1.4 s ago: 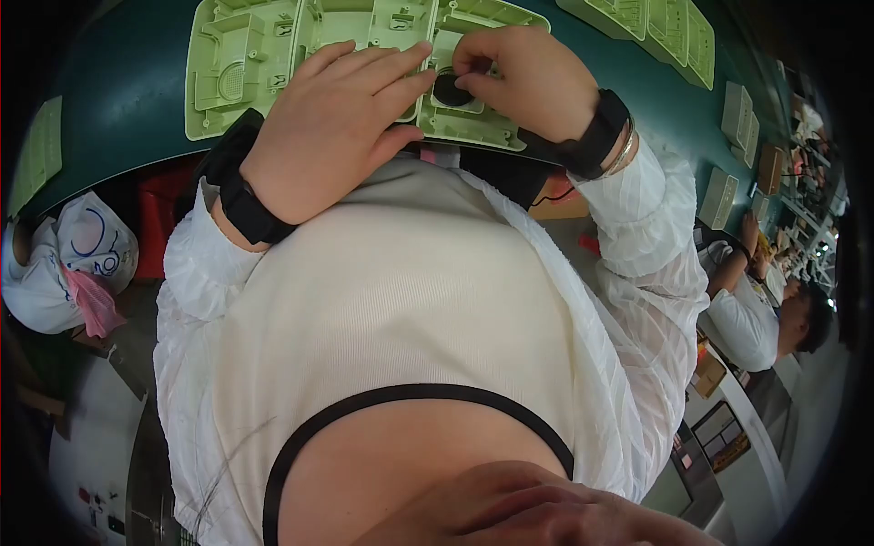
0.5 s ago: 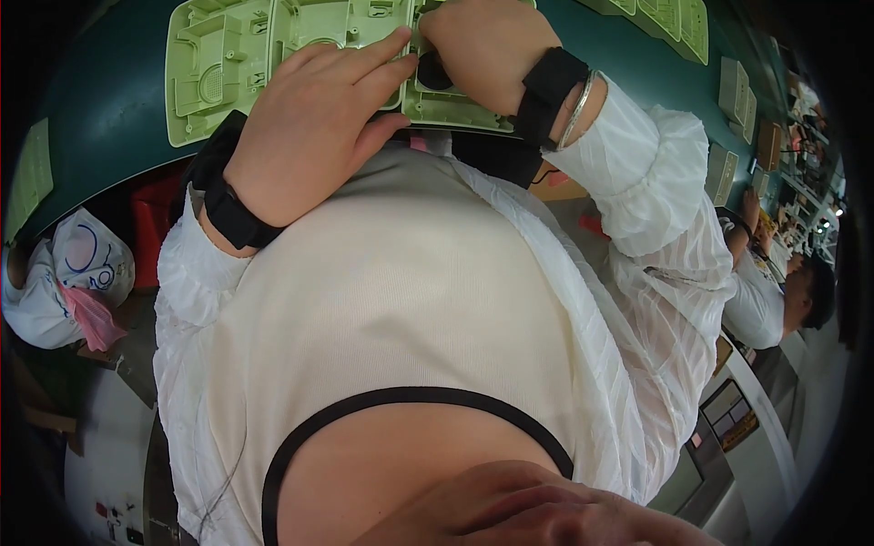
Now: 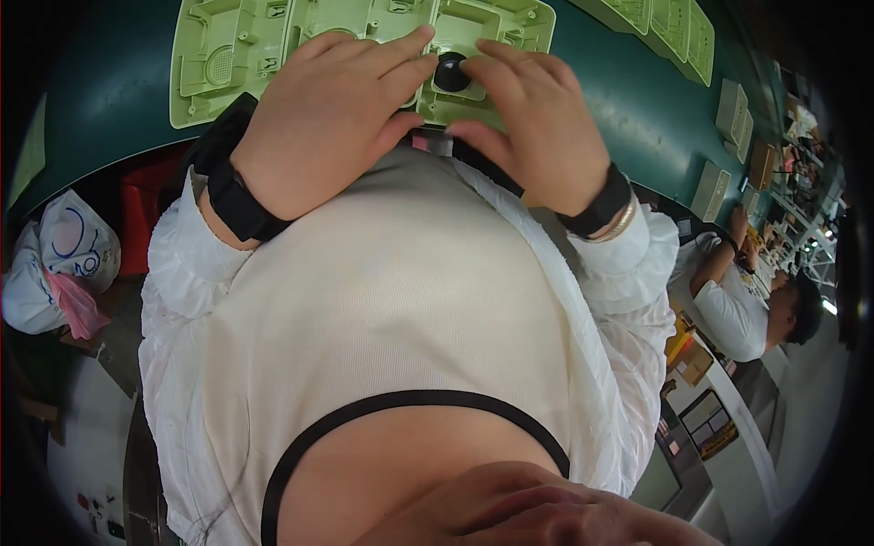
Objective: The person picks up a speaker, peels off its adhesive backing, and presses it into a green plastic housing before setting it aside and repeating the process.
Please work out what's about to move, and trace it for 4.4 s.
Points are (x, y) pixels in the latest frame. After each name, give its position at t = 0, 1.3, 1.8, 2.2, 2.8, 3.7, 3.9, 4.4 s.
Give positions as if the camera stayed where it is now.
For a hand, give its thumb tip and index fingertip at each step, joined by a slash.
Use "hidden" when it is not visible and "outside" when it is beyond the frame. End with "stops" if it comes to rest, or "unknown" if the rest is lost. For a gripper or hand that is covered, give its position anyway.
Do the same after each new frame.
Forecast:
green plastic housing: (485, 57) (485, 57) (485, 57) (527, 58) (698, 142) (711, 118) stops
black round speaker disc: (452, 72) (438, 73) (440, 70) (485, 74) (684, 156) hidden hidden hidden
left hand: (401, 112)/(427, 65) (394, 120)/(425, 63) (395, 118)/(421, 63) (414, 129)/(463, 61) (316, 90)/outside (328, 82)/(301, 6) (307, 60)/outside (312, 24)/outside
right hand: (457, 124)/(473, 60) (428, 141)/(436, 73) (436, 136)/(443, 85) (480, 144)/(476, 101) (674, 188)/(685, 162) outside outside outside

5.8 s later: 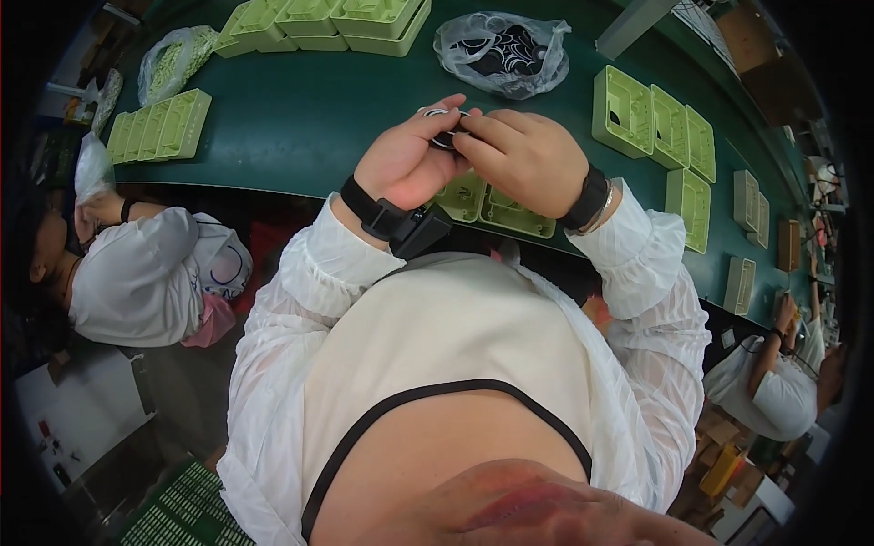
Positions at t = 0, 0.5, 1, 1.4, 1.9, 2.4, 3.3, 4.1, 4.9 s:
black round speaker disc: hidden (454, 147) (467, 151) (467, 162) (496, 145) (487, 153) (518, 191) (531, 222) (541, 205)
stack of black white-rimmed discs: (447, 132) (440, 150) (453, 154) (456, 169) (449, 181) (456, 181) (491, 201) (493, 232) (497, 230)
left hand: (446, 107)/(461, 99) (429, 113)/(466, 115) (445, 116)/(474, 115) (452, 131)/(475, 129) (467, 145)/(480, 147) (479, 160)/(482, 163) (518, 203)/(514, 194) (509, 212)/(512, 218) (519, 207)/(521, 220)
right hand: (479, 161)/(461, 143) (466, 145)/(458, 124) (477, 155)/(466, 130) (486, 156)/(471, 148) (503, 137)/(504, 124) (507, 173)/(502, 157) (533, 207)/(534, 196) (632, 281)/(635, 275) (560, 213)/(561, 200)

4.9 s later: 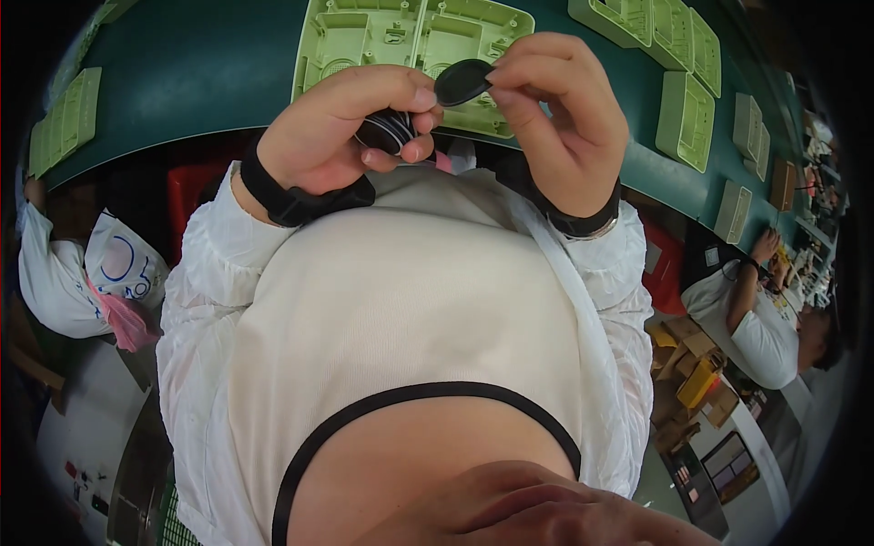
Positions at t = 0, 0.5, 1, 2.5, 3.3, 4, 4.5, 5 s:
green plastic housing: (472, 66) (472, 66) (472, 66) (472, 66) (472, 66) (472, 66) (383, 65) (584, 89)
black round speaker disc: (463, 82) (449, 66) (443, 82) (341, 88) (306, 83) (323, 90) (336, 87) (568, 106)
stack of black white-rimmed discs: (386, 131) hidden hidden hidden hidden hidden hidden (149, 140)
left hand: (422, 88)/(429, 109) (332, 84)/(379, 47) (354, 96)/(413, 60) (309, 111)/(335, 46) (260, 127)/(293, 66) (273, 143)/(309, 88) (263, 118)/(292, 60) (177, 117)/(176, 97)
right hand: (500, 94)/(500, 71) (477, 66)/(475, 58) (460, 73)/(462, 69) (388, 84)/(371, 56) (332, 151)/(329, 68) (360, 163)/(350, 92) (389, 160)/(351, 111) (581, 171)/(572, 121)

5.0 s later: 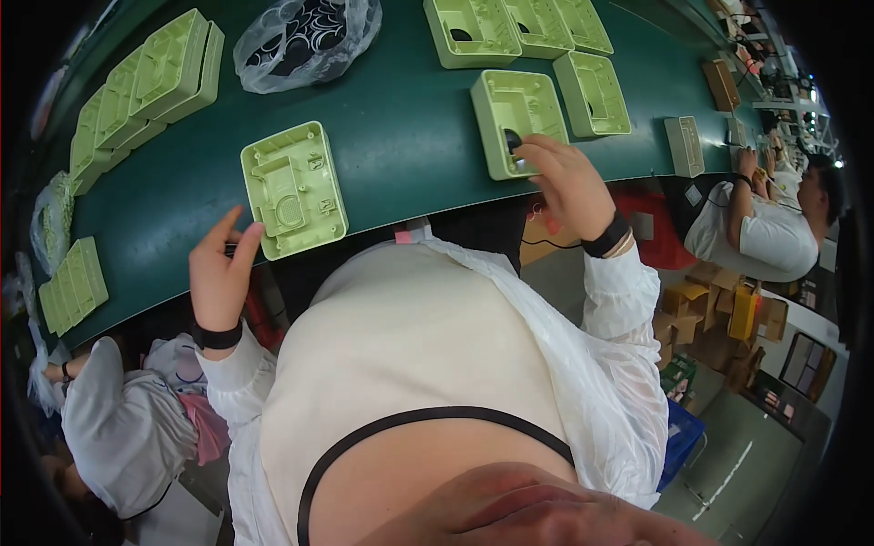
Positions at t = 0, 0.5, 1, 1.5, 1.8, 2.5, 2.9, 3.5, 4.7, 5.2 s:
green plastic housing: (520, 123) (545, 96) stops
black round speaker disc: (513, 142) (540, 119) stops
black round speaker disc: hidden hidden (327, 202) (337, 196) (336, 197) (360, 169) (329, 169) (326, 179) (361, 224) (384, 206)
stack of black white-rimmed discs: (232, 248) (280, 213) (321, 203) (333, 205) (334, 206) (325, 214) (309, 208) (303, 202) (326, 254) (346, 240)
left hand: (253, 228)/(243, 214) (303, 192)/(310, 185) (292, 166)/(329, 155) (305, 174)/(340, 152) (313, 179)/(341, 152) (339, 187)/(348, 179) (329, 181)/(334, 173) (332, 191)/(336, 188) (334, 224)/(341, 221) (352, 210)/(354, 213)
right hand: (541, 178)/(520, 150) (546, 145)/(534, 116) (344, 196)/(320, 178) (358, 191)/(337, 180) (363, 203)/(338, 186) (364, 150)/(365, 138) (362, 182)/(344, 170) (360, 191)/(345, 184) (561, 189)/(561, 191) (460, 224)/(474, 206)

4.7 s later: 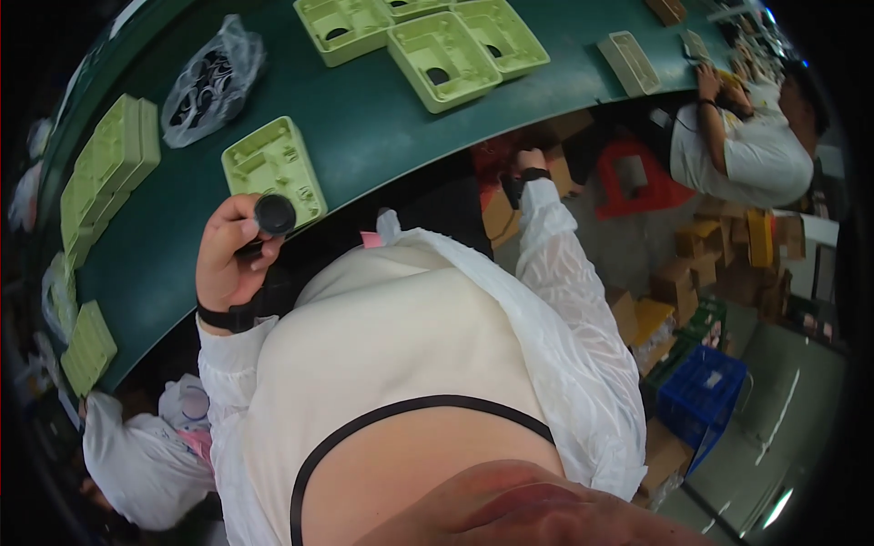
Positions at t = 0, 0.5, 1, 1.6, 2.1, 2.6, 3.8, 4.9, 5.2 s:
green plastic housing: (273, 176) (273, 176) (273, 187) (290, 178) (294, 178) (298, 176) (298, 176) (270, 174) (322, 129)
black round speaker disc: (275, 214) (290, 193) (287, 162) (280, 203) (286, 203) (285, 204) (264, 202) (262, 194) (307, 149)
stack of black white-rimmed discs: (250, 248) (268, 233) (223, 265) hidden hidden hidden hidden hidden hidden
left hand: (250, 220)/(257, 217) (264, 204)/(269, 208) (247, 245)/(248, 234) (275, 253)/(262, 231) (277, 250)/(261, 229) (279, 252)/(263, 230) (268, 249)/(254, 227) (257, 236)/(245, 209) (292, 199)/(289, 167)
right hand: (525, 147)/(526, 150) (367, 189)/(361, 164) (306, 159)/(300, 148) (280, 191)/(280, 184) (288, 190)/(286, 185) (292, 190)/(291, 190) (289, 231)/(261, 192) (293, 224)/(275, 204) (338, 183)/(318, 165)

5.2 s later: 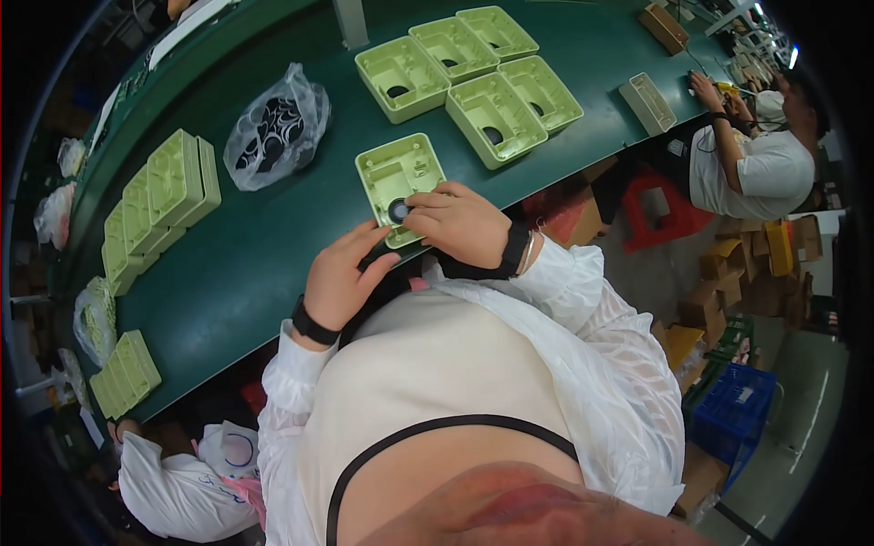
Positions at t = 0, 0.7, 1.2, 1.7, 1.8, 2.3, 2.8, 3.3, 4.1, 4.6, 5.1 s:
green plastic housing: (541, 93) (541, 93) (563, 77) (573, 42) stops
green plastic housing: (496, 119) (496, 119) (519, 100) (536, 53) (537, 50) stops
green plastic housing: (406, 188) (436, 154) (461, 133) (490, 71) (491, 67) stops
green plastic housing: (402, 78) (402, 78) (422, 58) (456, 15) stops
green plastic housing: (453, 49) (453, 49) (476, 33) (500, 3) stops
green plastic housing: (497, 33) (497, 33) (519, 21) outside stops
green plastic housing: (173, 176) (173, 176) (173, 176) (173, 176) (173, 176) (173, 176) (155, 196) (176, 173) (392, 212) (392, 188) (391, 188)
green plastic housing: (139, 210) (139, 210) (139, 210) (139, 210) (139, 210) (139, 210) (139, 210) (135, 219) (310, 268) (320, 245) (316, 255)
green plastic housing: (117, 242) (117, 242) (117, 242) (117, 242) (117, 242) (117, 242) (110, 254) (112, 252) (249, 303) (261, 284) (259, 291)
black round speaker disc: (535, 109) (535, 109) (556, 94) hidden hidden hidden hidden hidden hidden hidden hidden
black round speaker disc: (492, 135) (492, 135) (515, 117) (535, 63) (535, 60) hidden hidden hidden hidden hidden hidden
black round speaker disc: (399, 210) (436, 175) (456, 151) (484, 82) (484, 78) hidden hidden hidden hidden hidden hidden
stack of black white-rimmed discs: hidden (369, 167) (400, 141) hidden hidden hidden hidden hidden hidden hidden (260, 288)
left hand: (392, 257)/(386, 228) (382, 139)/(359, 111) (417, 117)/(410, 94) (455, 49)/(454, 45) (459, 48)/(458, 44) (282, 206)/(290, 202) (124, 287)/(115, 278) (127, 279)/(122, 267) (278, 348)/(277, 332) (290, 318)/(285, 314) (231, 276)/(258, 257)
right hand: (428, 241)/(412, 226) (480, 192)/(510, 127) (501, 169)/(529, 105) (524, 99)/(545, 57) (525, 95)/(546, 55) (514, 156)/(509, 122) (157, 186)/(143, 202) (156, 194)/(157, 196) (365, 251)/(359, 247) (378, 222)/(358, 224) (416, 241)/(393, 227)

